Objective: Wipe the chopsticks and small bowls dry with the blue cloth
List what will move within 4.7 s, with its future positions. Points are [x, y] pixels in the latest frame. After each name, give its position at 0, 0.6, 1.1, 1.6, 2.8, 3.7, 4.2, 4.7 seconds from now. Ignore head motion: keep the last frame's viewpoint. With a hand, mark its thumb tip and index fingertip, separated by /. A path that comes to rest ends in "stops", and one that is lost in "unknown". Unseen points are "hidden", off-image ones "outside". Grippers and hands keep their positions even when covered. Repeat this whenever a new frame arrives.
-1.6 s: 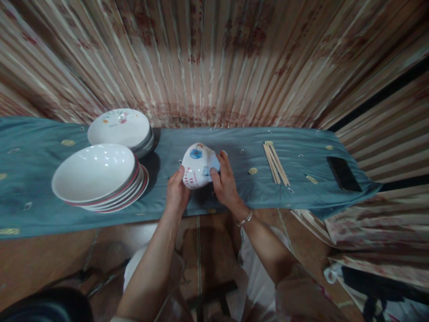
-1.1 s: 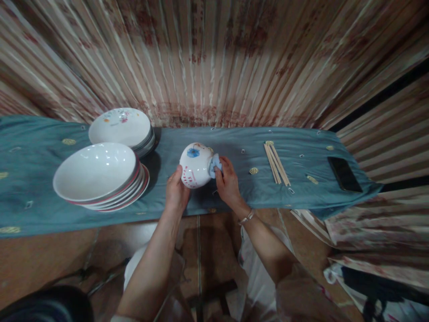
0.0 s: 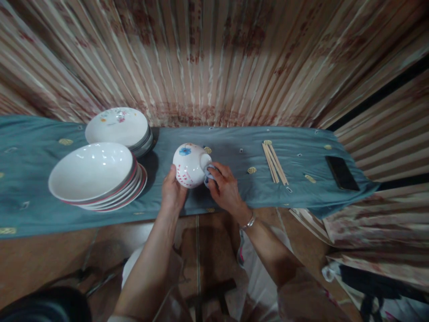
small white bowl with blue flower pattern: [190, 165] [195, 165] [197, 165] [196, 165] [197, 165] [205, 166] [205, 166] [223, 173]
blue cloth: [208, 175] [211, 169] [216, 169] [214, 178] [219, 183] [219, 161] [222, 171] [245, 183]
left hand: [175, 161]/[183, 160] [180, 161]/[188, 162] [182, 164]/[189, 164] [181, 162]/[188, 163] [183, 164]/[190, 164] [194, 168]/[197, 171] [196, 167]/[199, 173] [225, 186]/[227, 196]
right hand: [211, 179]/[204, 168] [212, 173]/[205, 164] [217, 165]/[213, 160] [215, 174]/[210, 171] [219, 173]/[215, 172] [219, 150]/[211, 153] [225, 159]/[220, 160] [240, 158]/[241, 175]

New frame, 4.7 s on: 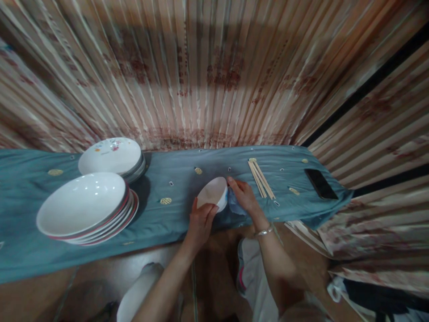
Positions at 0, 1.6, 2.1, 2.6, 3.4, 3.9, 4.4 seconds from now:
small white bowl with blue flower pattern: [213, 194] [233, 157] stops
blue cloth: [235, 201] [238, 181] [236, 181] [217, 190] [165, 212] [143, 203] [141, 203]
left hand: [216, 206]/[219, 216] [225, 166]/[220, 157] [224, 165]/[216, 157] [217, 189]/[211, 179] [135, 220]/[86, 200] [105, 224]/[41, 220] [106, 226]/[31, 221]
right hand: [228, 178]/[231, 194] [242, 166]/[239, 165] [241, 164]/[238, 166] unknown

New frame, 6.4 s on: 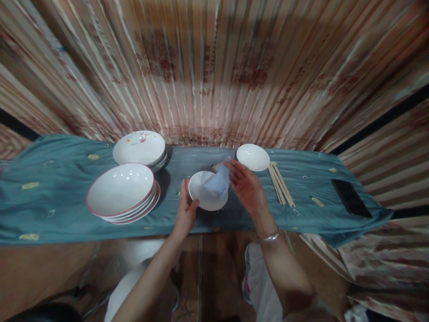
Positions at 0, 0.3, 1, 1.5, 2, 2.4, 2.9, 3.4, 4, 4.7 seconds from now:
small white bowl: [208, 191] [207, 192] [207, 191] [208, 192] [204, 191] [204, 190] [206, 192] [211, 192] [217, 192] [218, 189]
blue cloth: [219, 180] [212, 178] [217, 164] [210, 190] [207, 185] [208, 187] [205, 187] [205, 187] [214, 194] [209, 181]
right hand: [242, 169]/[232, 164] [222, 170]/[225, 155] [224, 159]/[224, 161] [228, 187]/[224, 187] [205, 193]/[211, 185] [205, 198]/[209, 189] [213, 189]/[211, 192] [213, 194]/[209, 195] [205, 218]/[202, 200] [198, 203]/[203, 180]

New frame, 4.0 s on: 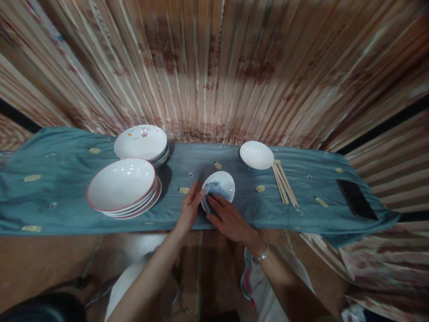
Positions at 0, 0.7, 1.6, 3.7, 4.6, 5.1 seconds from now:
blue cloth: [216, 191] [212, 177] [232, 177] [214, 177] [226, 183] [219, 195]
right hand: [206, 215]/[203, 197] [200, 200]/[205, 176] [219, 192]/[223, 178] [208, 199]/[210, 176] [215, 200]/[216, 189] [215, 206]/[206, 201]

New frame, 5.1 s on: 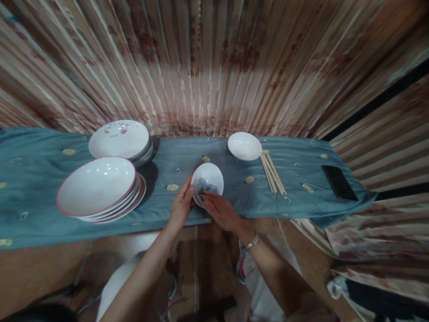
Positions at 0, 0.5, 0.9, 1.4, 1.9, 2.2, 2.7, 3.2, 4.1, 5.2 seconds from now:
blue cloth: [206, 190] [204, 178] [206, 181] [206, 199] [199, 206] [196, 194] [203, 175] [210, 169] [219, 183] [205, 206]
right hand: [203, 202]/[194, 197] [195, 198]/[193, 182] [200, 196]/[200, 183] [207, 201]/[200, 199] [199, 208]/[192, 196] [196, 207]/[191, 187] [202, 191]/[199, 172] [210, 184]/[207, 167] [222, 193]/[219, 182] [209, 212]/[204, 203]

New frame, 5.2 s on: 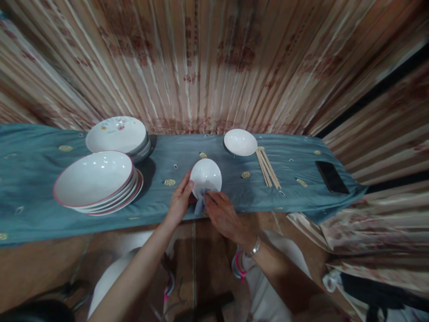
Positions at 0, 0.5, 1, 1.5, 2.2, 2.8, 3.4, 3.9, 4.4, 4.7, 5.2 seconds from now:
blue cloth: [202, 199] [194, 194] [195, 183] [193, 181] [209, 168] [212, 174] [208, 187] [206, 186] [204, 189] [202, 188] [201, 179]
left hand: [195, 180]/[194, 172] [187, 178]/[194, 172] [192, 184]/[196, 177] [202, 191]/[201, 178] [203, 192]/[197, 172] stops
right hand: [206, 205]/[200, 197] [196, 196]/[192, 192] [196, 182]/[196, 169] [198, 179]/[191, 171] [214, 166]/[208, 159] [218, 171]/[213, 171] [211, 186]/[206, 188] [209, 184]/[203, 178] [205, 197]/[198, 190] [203, 196]/[193, 187] [201, 188]/[194, 176]

